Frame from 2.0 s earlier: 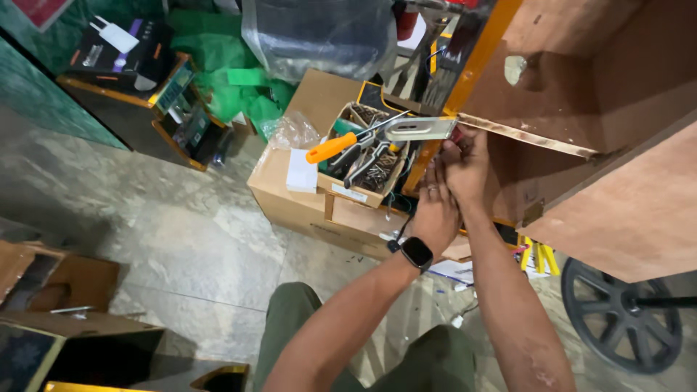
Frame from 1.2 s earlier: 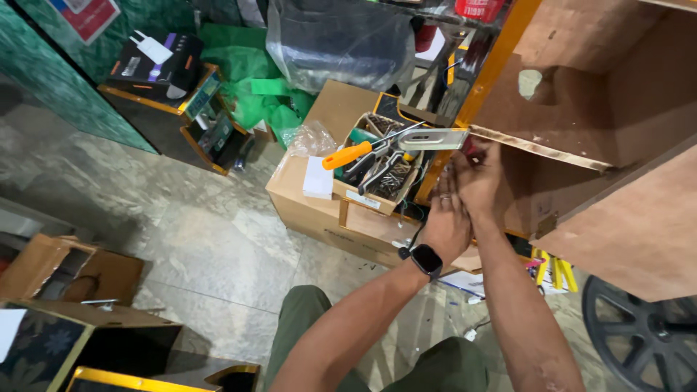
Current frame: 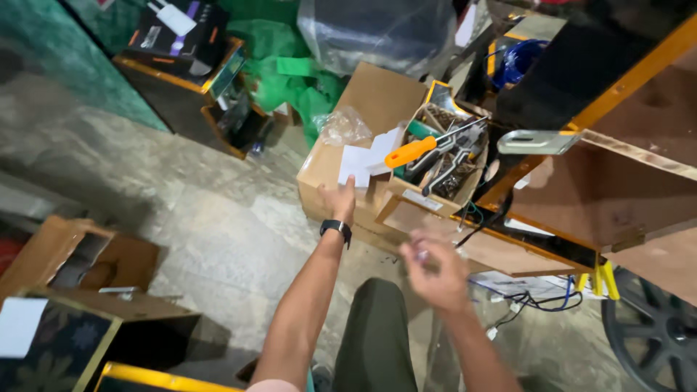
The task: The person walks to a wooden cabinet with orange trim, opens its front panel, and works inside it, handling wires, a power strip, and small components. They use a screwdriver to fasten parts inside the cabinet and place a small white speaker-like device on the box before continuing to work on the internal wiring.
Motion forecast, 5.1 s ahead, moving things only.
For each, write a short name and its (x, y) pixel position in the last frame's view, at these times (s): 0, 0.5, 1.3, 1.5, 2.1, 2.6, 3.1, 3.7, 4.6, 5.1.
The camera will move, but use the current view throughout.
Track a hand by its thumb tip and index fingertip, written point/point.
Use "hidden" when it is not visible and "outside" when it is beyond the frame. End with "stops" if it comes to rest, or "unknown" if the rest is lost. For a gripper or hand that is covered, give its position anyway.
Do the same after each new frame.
small white cardboard box: (355, 167) (347, 180) (313, 208) (313, 205) (270, 207) (312, 201) (367, 191) (374, 195) (370, 170) (341, 173)
perforated metal power supply: hidden hidden (296, 213) (293, 210) hidden hidden hidden (335, 208) (308, 209) (299, 220)
red-handled screwdriver: (423, 255) (382, 251) (342, 236) (339, 234) hidden hidden hidden hidden hidden (354, 234)
left hand: (353, 166)/(318, 171) (344, 189)/(329, 187) (273, 221)/(279, 198) (270, 226)/(257, 196) (251, 223)/(260, 211) (288, 211)/(299, 204) (329, 190)/(349, 184) (284, 206)/(333, 188) (281, 206)/(305, 195) (264, 213)/(270, 186)
right hand: (403, 247)/(422, 241) (370, 258)/(382, 248) (340, 195)/(330, 210) (342, 196)/(331, 208) (272, 208)/(290, 178) (307, 206)/(333, 170) (366, 201)/(399, 165) (376, 189)/(411, 161) (389, 178)/(394, 168) (354, 198)/(350, 191)

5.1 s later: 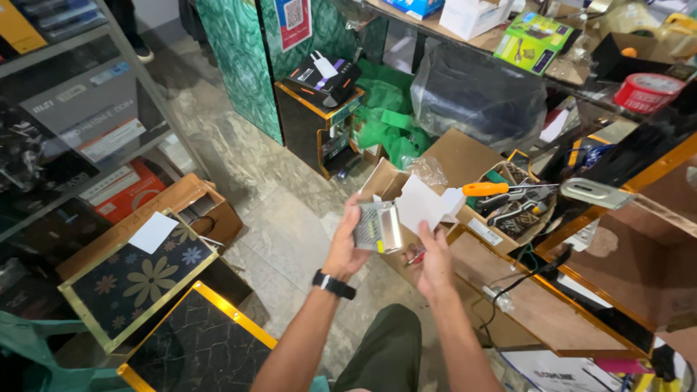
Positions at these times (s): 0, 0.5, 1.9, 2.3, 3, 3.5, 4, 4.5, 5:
small white cardboard box: (419, 204) (398, 200) (370, 272) (374, 275) (372, 277) (380, 278) (383, 246) (400, 243) (411, 223)
perforated metal power supply: (377, 226) (379, 247) (323, 285) (326, 287) (330, 291) (337, 288) (348, 236) (375, 244) (398, 221)
red-handled screwdriver: (415, 257) hidden hidden hidden hidden hidden hidden (406, 266) (456, 276)
left hand: (354, 210)/(363, 194) (379, 234)/(371, 195) (342, 254)/(348, 244) (347, 259)/(359, 239) (347, 263)/(355, 250) (351, 258)/(360, 252) (334, 220)/(343, 219) (368, 243)/(365, 233) (396, 211)/(405, 212)
right hand: (424, 226)/(422, 221) (406, 222)/(403, 211) (374, 251)/(382, 238) (380, 256)/(376, 240) (378, 254)/(370, 247) (380, 255)/(376, 246) (396, 240)/(404, 232) (410, 243)/(413, 235) (442, 267)/(453, 266)

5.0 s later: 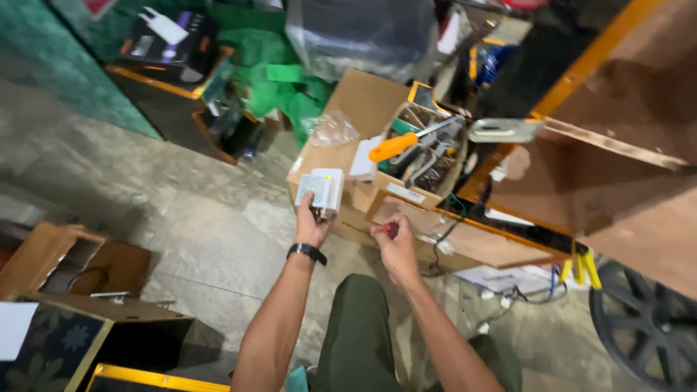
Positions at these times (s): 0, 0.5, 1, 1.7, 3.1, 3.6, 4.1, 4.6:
small white cardboard box: (330, 188) (347, 179) stops
perforated metal power supply: (315, 192) (341, 175) stops
red-handled screwdriver: (389, 230) (441, 233) (542, 176) (508, 146) (496, 145) (501, 138) stops
left hand: (309, 182)/(319, 179) (352, 175)/(348, 174) (404, 200)/(397, 196) (487, 206)/(492, 176) (483, 207)/(484, 186) (488, 213)/(487, 179) stops
right hand: (373, 227)/(383, 221) (447, 236)/(446, 220) (535, 182)/(562, 169) (508, 132)/(516, 121) (496, 131)/(502, 117) stops

